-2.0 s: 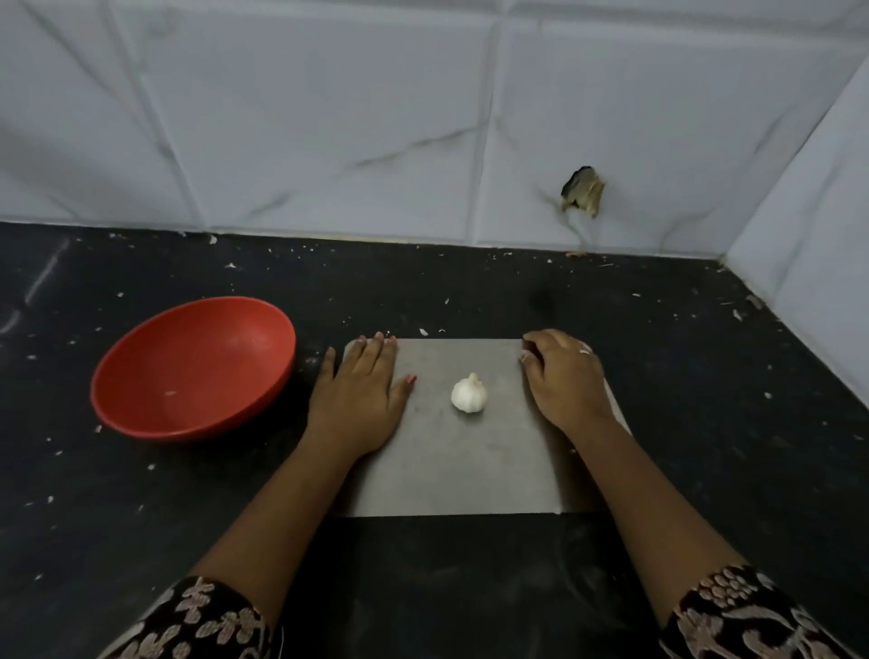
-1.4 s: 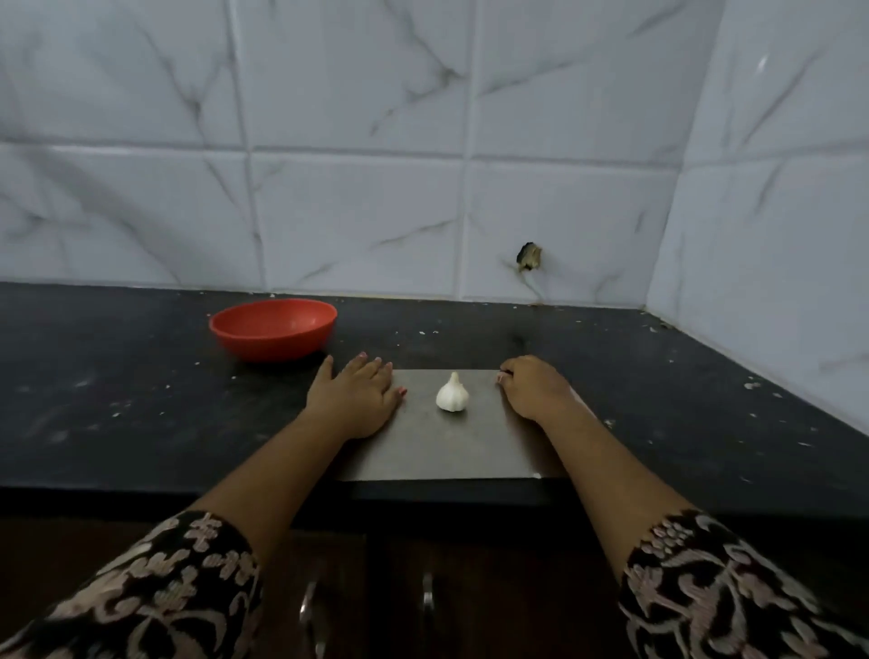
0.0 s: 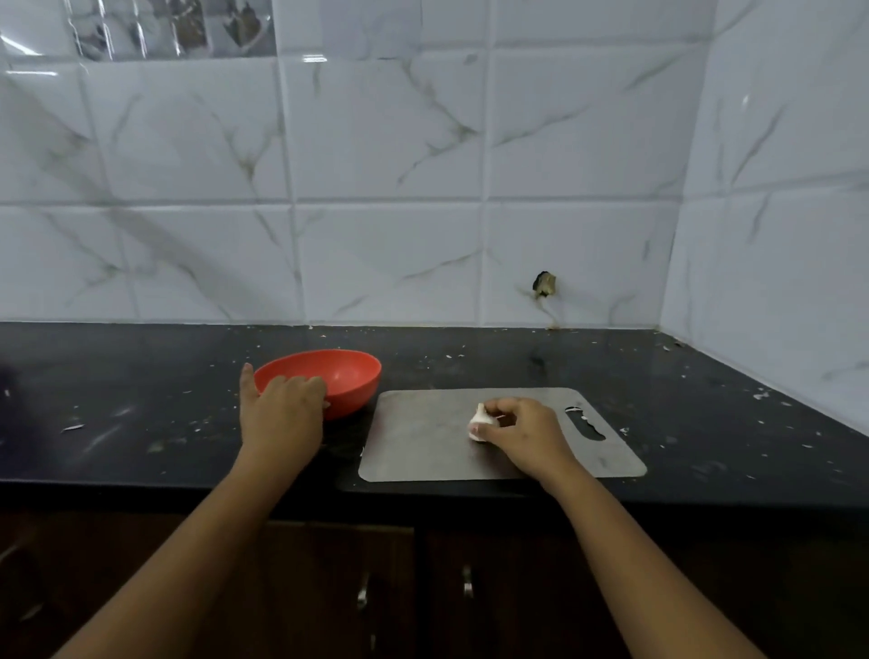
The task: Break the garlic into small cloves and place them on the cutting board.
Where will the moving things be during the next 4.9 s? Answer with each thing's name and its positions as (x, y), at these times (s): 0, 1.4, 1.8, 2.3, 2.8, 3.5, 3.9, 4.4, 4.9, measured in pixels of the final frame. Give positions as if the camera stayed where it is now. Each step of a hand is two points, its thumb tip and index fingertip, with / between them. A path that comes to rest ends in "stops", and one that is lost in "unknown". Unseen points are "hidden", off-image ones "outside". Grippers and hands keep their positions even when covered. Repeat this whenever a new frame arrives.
white garlic bulb: (482, 424) (488, 424) (482, 420) (488, 418) (476, 410) (476, 410) (465, 410) stops
left hand: (315, 393)/(314, 401) (499, 428)/(490, 418) (494, 428)/(473, 411) (478, 408)/(482, 412) (484, 418)/(480, 399) (467, 403)/(477, 410) (476, 414)/(465, 402) (470, 409)/(475, 405) (459, 399)/(471, 397)
right hand: (472, 424)/(479, 403) (506, 418)/(502, 397) (496, 412)/(497, 390) (490, 403)/(496, 384) (487, 398)/(499, 377) (482, 399)/(474, 391) (481, 397)/(475, 399) (479, 398)/(473, 397) (490, 397)/(483, 399)

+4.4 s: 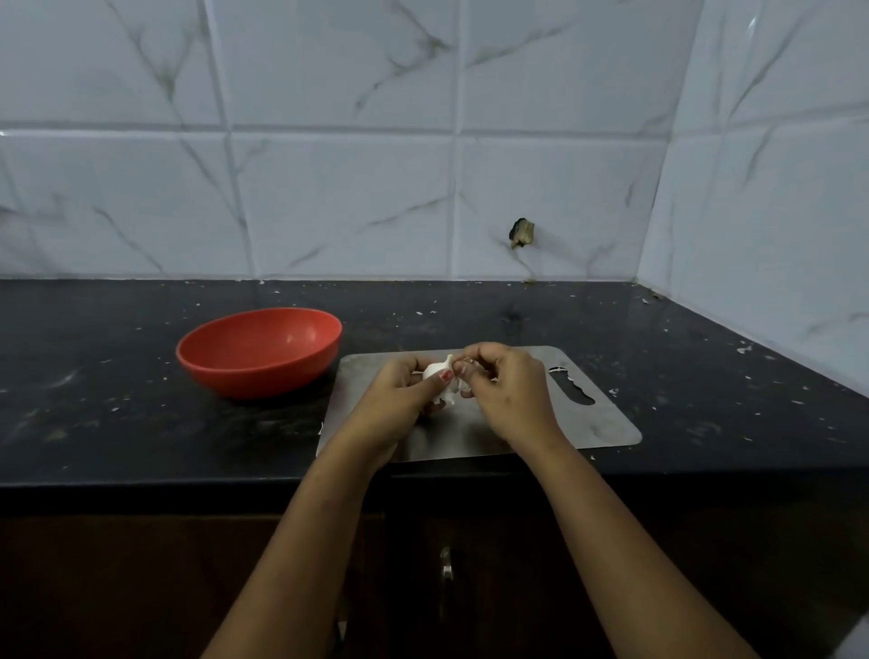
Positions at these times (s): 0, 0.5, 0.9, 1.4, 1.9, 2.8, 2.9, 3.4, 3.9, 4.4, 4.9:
white garlic bulb: (439, 372) (438, 369) (477, 368) (507, 368) (498, 370) (495, 370) (494, 369) (503, 370) (501, 361) stops
papery white garlic peel: hidden (473, 375) (585, 378) (608, 377) (631, 375) stops
left hand: (447, 375)/(452, 369) (433, 363)/(448, 360) (471, 357)/(485, 360) (505, 360)/(516, 358) (513, 375)/(501, 356) (502, 370)/(498, 366) (501, 372)/(499, 369) (518, 376)/(510, 370) (511, 360)/(506, 360) (488, 353)/(504, 357) (484, 352)/(512, 350)
right hand: (457, 362)/(450, 361) (469, 360)/(462, 362) (588, 363)/(590, 361) (588, 330)/(585, 325) (518, 365)/(510, 364) (521, 372)/(506, 368) (520, 370)/(508, 369) (523, 370)/(517, 372) (514, 362)/(511, 354) (520, 361)/(514, 360) (624, 364)/(611, 360)

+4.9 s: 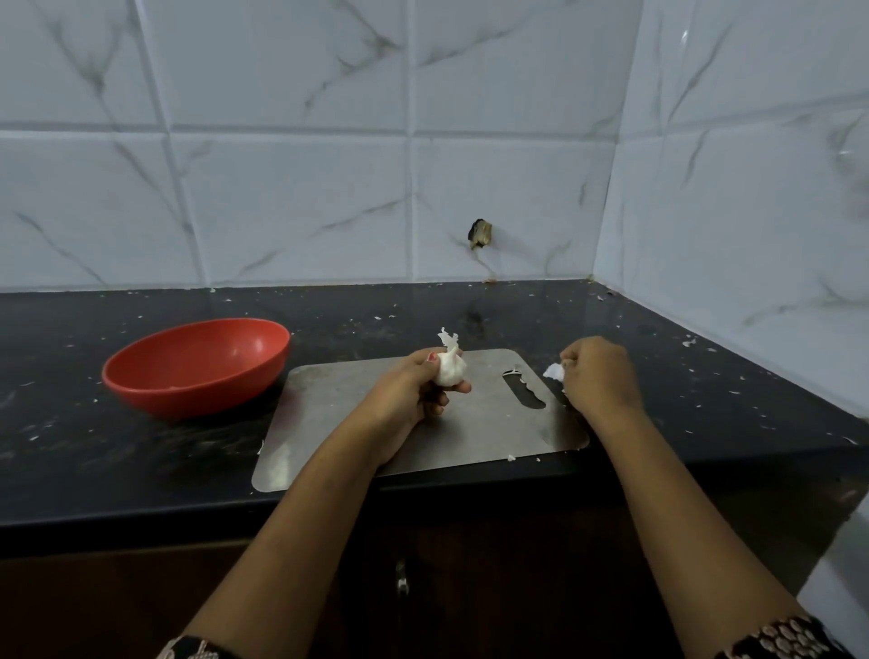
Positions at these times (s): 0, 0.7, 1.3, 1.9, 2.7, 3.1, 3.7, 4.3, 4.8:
left hand: (434, 357)/(463, 355) (447, 354)/(459, 365) (447, 352)/(459, 377) (420, 322)/(452, 381) (446, 333)/(446, 390) (457, 338)/(455, 375) (436, 349)/(446, 365) (437, 353)/(456, 367) (448, 366)/(435, 356)
right hand: (575, 363)/(563, 359) (462, 365)/(452, 351) (461, 358)/(490, 342) (457, 360)/(487, 342) (461, 365)/(449, 370) (463, 362)/(455, 371) (474, 361)/(466, 370) (458, 363)/(452, 369) (464, 360)/(457, 362)

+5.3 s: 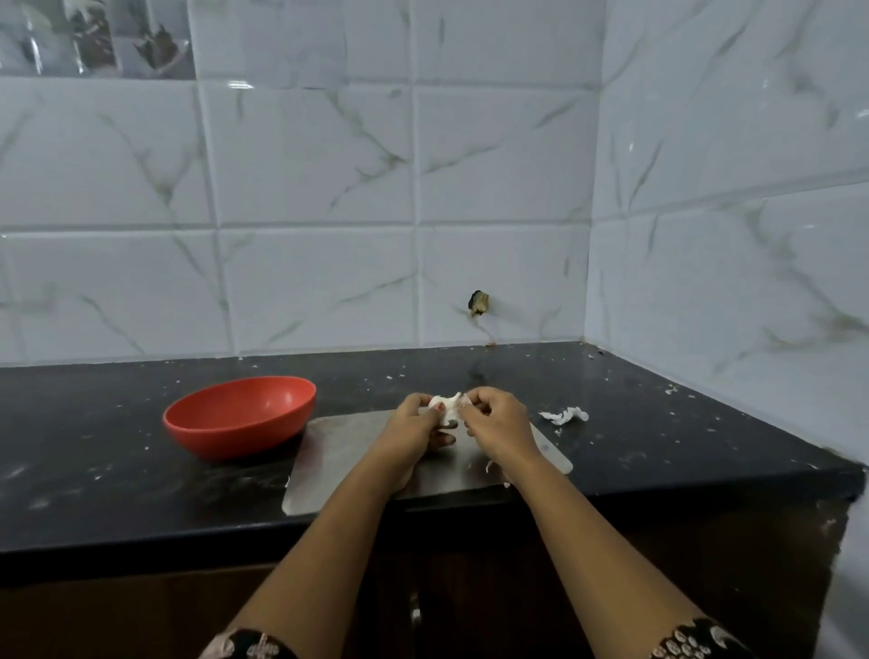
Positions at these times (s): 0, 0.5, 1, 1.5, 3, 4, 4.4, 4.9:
left hand: (440, 403)/(446, 406) (444, 412)/(455, 400) (468, 421)/(460, 393) (461, 415)/(460, 389) (453, 399)/(467, 389) (454, 415)/(458, 387) (457, 408)/(458, 387) (453, 415)/(456, 394)
right hand: (461, 400)/(458, 407) (476, 415)/(465, 419) (535, 391)/(534, 400) (455, 392)/(450, 385) (446, 396)/(441, 381) (457, 410)/(445, 401) (453, 406)/(445, 401) (454, 415)/(447, 397)

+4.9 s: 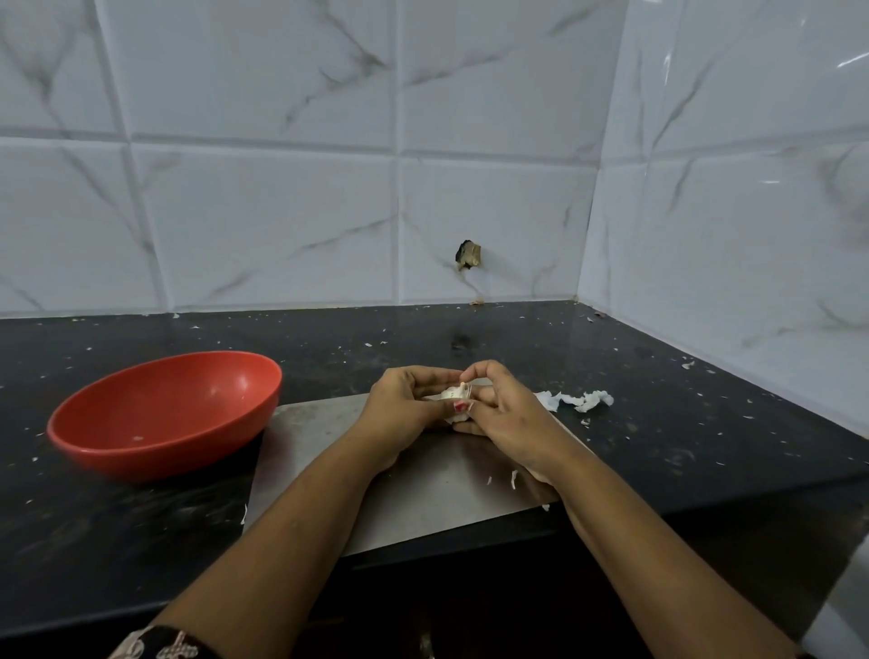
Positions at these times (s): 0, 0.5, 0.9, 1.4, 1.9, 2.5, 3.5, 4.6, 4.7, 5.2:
white garlic bulb: (455, 399) (461, 397) (457, 394) (442, 386) (454, 386) (454, 394) (449, 385) (443, 381) stops
garlic clove chunk: hidden hidden (473, 403) (473, 404) (445, 432) stops
left hand: (464, 407)/(466, 379) (463, 405)/(470, 381) (454, 394)/(466, 380) (440, 407)/(454, 374) (450, 413)/(465, 376) (449, 390)/(462, 378) (460, 391)/(461, 374) (431, 397)/(442, 371) (423, 395)/(432, 371) (433, 407)/(430, 381)
right hand: (462, 404)/(455, 383) (463, 400)/(464, 383) (479, 400)/(463, 390) (485, 405)/(456, 397) (454, 393)/(464, 382) (470, 400)/(459, 385) (463, 380)/(450, 367) (470, 397)/(463, 369) (465, 402)/(458, 371) (447, 384)/(445, 369)

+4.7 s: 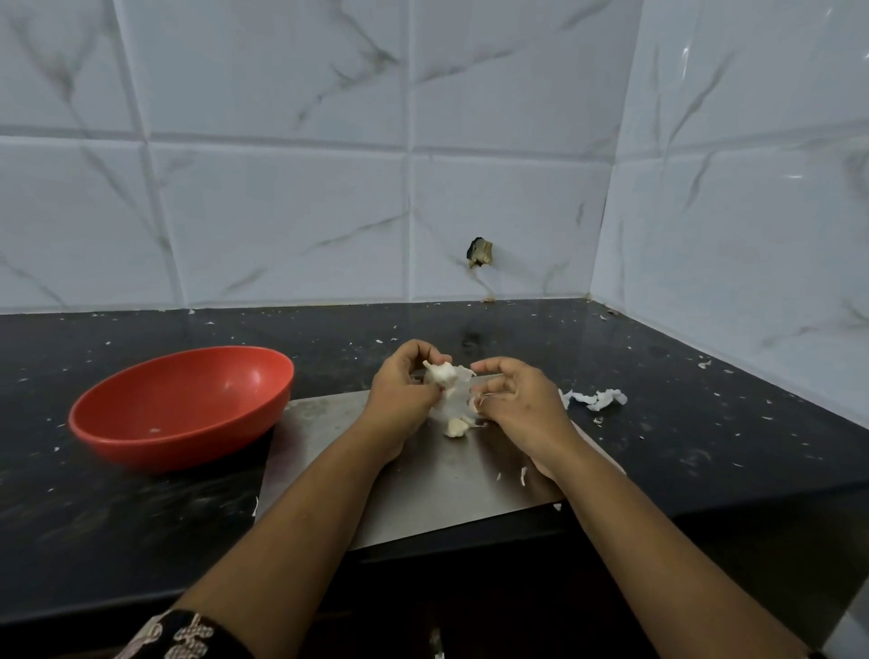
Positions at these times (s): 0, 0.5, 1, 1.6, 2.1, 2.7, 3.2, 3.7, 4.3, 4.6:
white garlic bulb: (445, 375) (450, 379) (457, 375) (454, 377) (452, 364) (448, 354) (463, 364) (463, 365) (463, 369) (469, 373)
left hand: (434, 392)/(442, 368) (443, 404)/(440, 378) (471, 396)/(443, 374) (472, 396)/(459, 372) (465, 361)/(456, 359) (453, 355)/(449, 347) (462, 364)/(464, 345) (457, 352)/(467, 361) (471, 367)/(487, 368) (473, 367)/(491, 372)
right hand: (476, 399)/(469, 368) (458, 380)/(456, 365) (475, 366)/(465, 369) (473, 374)/(468, 370) (576, 389)/(566, 385) (454, 374)/(457, 371) (560, 373)/(550, 378) (449, 371)/(447, 336) (475, 345)/(466, 347) (488, 344)/(478, 342)

